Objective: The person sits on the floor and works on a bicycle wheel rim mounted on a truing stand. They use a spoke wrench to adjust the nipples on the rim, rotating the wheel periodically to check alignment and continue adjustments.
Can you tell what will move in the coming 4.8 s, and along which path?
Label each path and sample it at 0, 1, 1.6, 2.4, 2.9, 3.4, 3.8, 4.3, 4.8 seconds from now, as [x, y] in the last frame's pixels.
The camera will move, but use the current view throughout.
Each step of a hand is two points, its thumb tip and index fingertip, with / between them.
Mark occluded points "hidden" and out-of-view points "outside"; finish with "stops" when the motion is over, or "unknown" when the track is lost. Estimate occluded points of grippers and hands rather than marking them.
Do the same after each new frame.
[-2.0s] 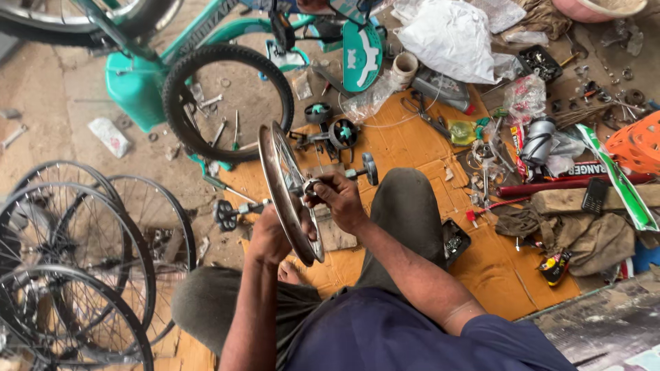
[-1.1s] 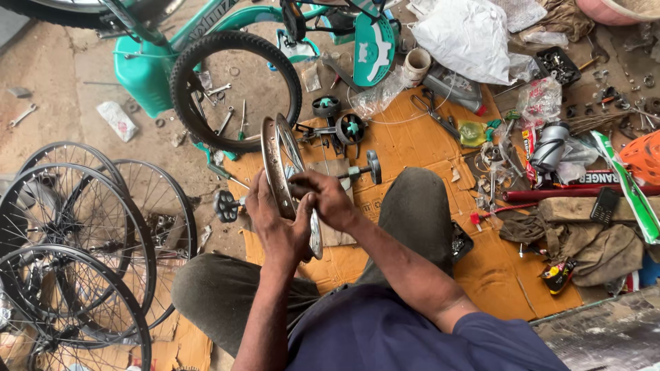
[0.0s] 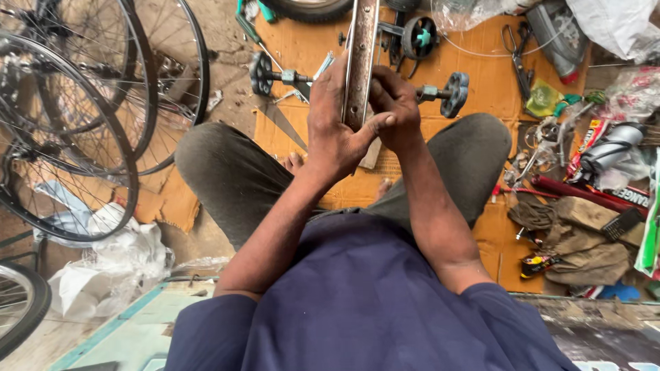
small silver spoked bicycle wheel rim: [359, 67] [361, 63] [366, 63] [363, 66] [359, 74] [365, 99] [371, 97] [372, 101] [372, 94]
left hand: [394, 123]/[349, 61] [395, 120]/[347, 55] [398, 127]/[353, 59] [393, 131]/[352, 72] [382, 108]/[351, 76] [366, 90]/[387, 89] [377, 93]/[384, 99] [372, 98]/[381, 89] [375, 78]/[382, 82]
right hand: [372, 83]/[360, 74] [378, 117]/[368, 101] [375, 116]/[372, 103] [375, 97]/[364, 79] [370, 123]/[377, 111] [374, 122]/[372, 94] [380, 101]/[379, 91] [380, 115]/[382, 96] [382, 96]/[383, 86]

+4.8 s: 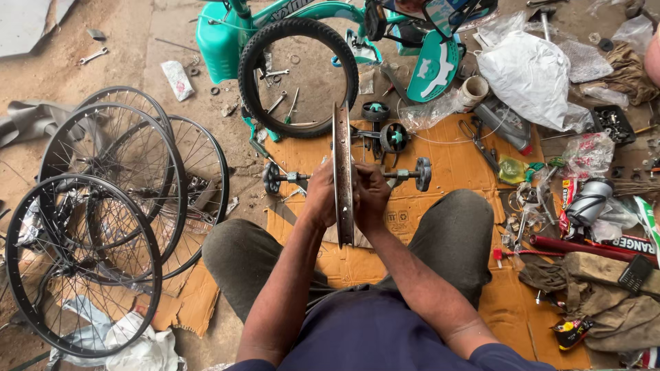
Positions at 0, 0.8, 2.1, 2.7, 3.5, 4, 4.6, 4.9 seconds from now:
small silver spoked bicycle wheel rim: [343, 174] [342, 167] [338, 171] [336, 170] [332, 168] [337, 171] [328, 174] [327, 159]
left hand: [343, 162]/[349, 165] [328, 166]/[340, 169] [328, 162]/[321, 149] [323, 161]/[315, 144] [319, 167]/[315, 155] [326, 167]/[320, 156] [328, 178]/[318, 158] [321, 182]/[314, 160]
right hand: [351, 175]/[352, 169] [350, 169]/[352, 161] [339, 178]/[331, 165] [326, 178]/[317, 155] [309, 166]/[312, 158] [320, 174]/[329, 154] [323, 176]/[320, 160] [339, 172]/[324, 157]

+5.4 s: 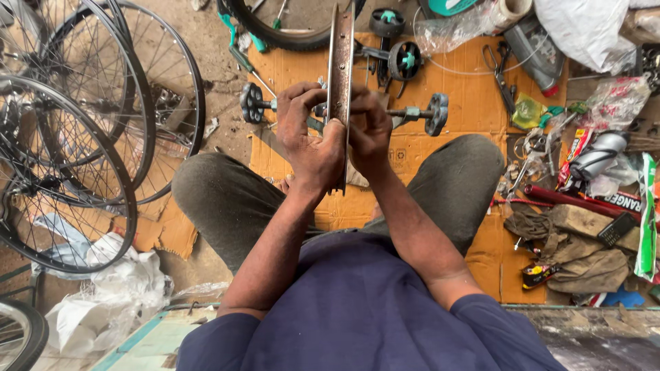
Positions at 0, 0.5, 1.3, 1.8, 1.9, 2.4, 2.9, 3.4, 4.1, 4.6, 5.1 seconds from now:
small silver spoked bicycle wheel rim: [340, 98] [341, 104] [343, 113] [342, 119] [341, 120] [342, 112] [341, 105] [338, 109] [337, 118] [341, 116] [342, 105]
left hand: [331, 120]/[326, 97] [330, 112]/[321, 89] [338, 110]/[335, 91] [333, 108]/[333, 93] [334, 111]/[334, 93] [342, 117]/[333, 97] [340, 127]/[329, 96] [345, 126]/[338, 120] [336, 119]/[333, 92] [339, 121]/[330, 92] [337, 128]/[323, 96]
right hand: [346, 110]/[348, 107] [339, 105]/[329, 78] [339, 115]/[340, 98] [340, 118]/[337, 101] [327, 109]/[333, 92] [340, 121]/[342, 89] [343, 124]/[348, 111] [350, 118]/[357, 110] [350, 107]/[344, 91] [352, 131]/[352, 120] [328, 104]/[336, 88]

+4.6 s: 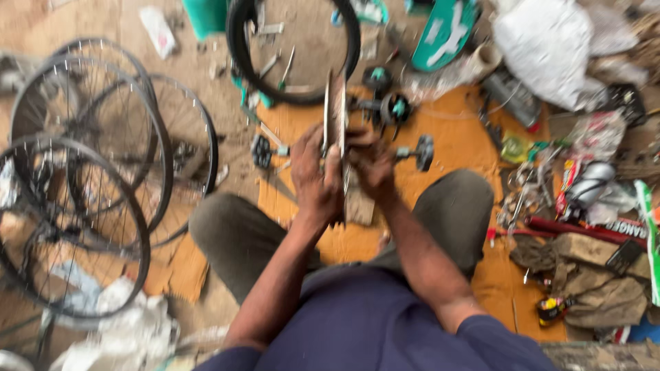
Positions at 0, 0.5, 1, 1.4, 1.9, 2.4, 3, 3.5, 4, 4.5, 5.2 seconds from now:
left hand: [334, 149]/[326, 126] [333, 156]/[320, 130] [338, 146]/[330, 147] [333, 144]/[329, 134] [330, 149]/[322, 131] [335, 158]/[326, 134] [333, 150]/[355, 143] [350, 151]/[360, 158] [317, 151]/[346, 147] [352, 168]/[315, 129] [360, 177]/[318, 136]
right hand: [346, 159]/[346, 150] [325, 139]/[332, 125] [352, 144]/[343, 136] [343, 158]/[341, 140] [344, 147]/[337, 139] [358, 141]/[354, 135] [380, 135]/[371, 135] [379, 135]/[371, 133] [369, 136]/[365, 130] [345, 134]/[340, 126] [336, 146]/[330, 138]

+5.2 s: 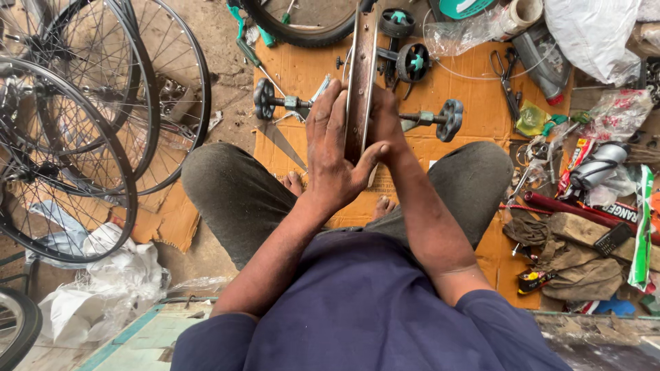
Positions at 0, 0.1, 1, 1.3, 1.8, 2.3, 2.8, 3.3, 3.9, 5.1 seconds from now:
small silver spoked bicycle wheel rim: [361, 88] [360, 88] [364, 88] [365, 85] [361, 87] [363, 87] [366, 87] [364, 90] [366, 85] [363, 102]
left hand: [386, 145]/[342, 91] [385, 145]/[342, 93] [384, 150]/[347, 94] [387, 150]/[348, 93] [388, 149]/[348, 88] [385, 155]/[345, 98] [388, 160]/[353, 100] [386, 157]/[351, 99] [387, 158]/[352, 98] [362, 93]/[352, 74]
right hand: [355, 100]/[349, 89] [362, 117]/[353, 91] [370, 122]/[372, 103] [357, 105]/[359, 93] [356, 124]/[358, 106] [361, 128]/[350, 109] [377, 121]/[370, 109] [375, 127]/[357, 105] [378, 124]/[376, 105] [366, 111]/[364, 96]

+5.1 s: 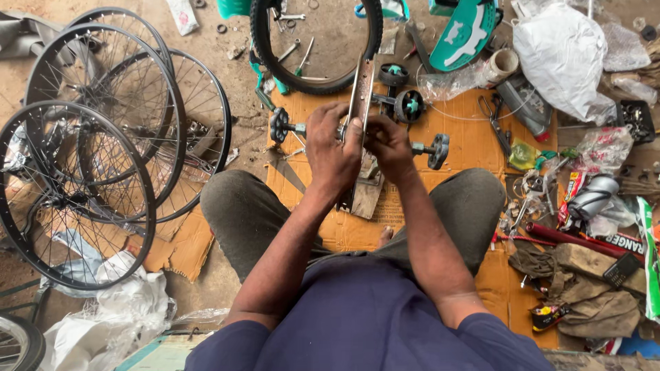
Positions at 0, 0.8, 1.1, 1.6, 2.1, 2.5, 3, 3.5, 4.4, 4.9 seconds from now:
small silver spoked bicycle wheel rim: [357, 129] [354, 126] [353, 126] [352, 125] [352, 128] [348, 139] [356, 136] [361, 137] [358, 138] [355, 135]
left hand: [355, 119]/[347, 105] [355, 115]/[342, 106] [352, 121]/[342, 112] [351, 123]/[341, 114] [351, 125]/[340, 117] [346, 132]/[337, 121] [343, 132]/[327, 124] [353, 136]/[345, 117] [354, 138]/[349, 126] [351, 136]/[345, 128]
right hand: [361, 139]/[359, 127] [352, 133]/[351, 119] [348, 132]/[349, 118] [357, 132]/[348, 119] [349, 130]/[346, 122] [360, 147]/[355, 142] [334, 142]/[339, 135] [351, 152]/[345, 127] [354, 160]/[362, 140] [341, 142]/[350, 131]

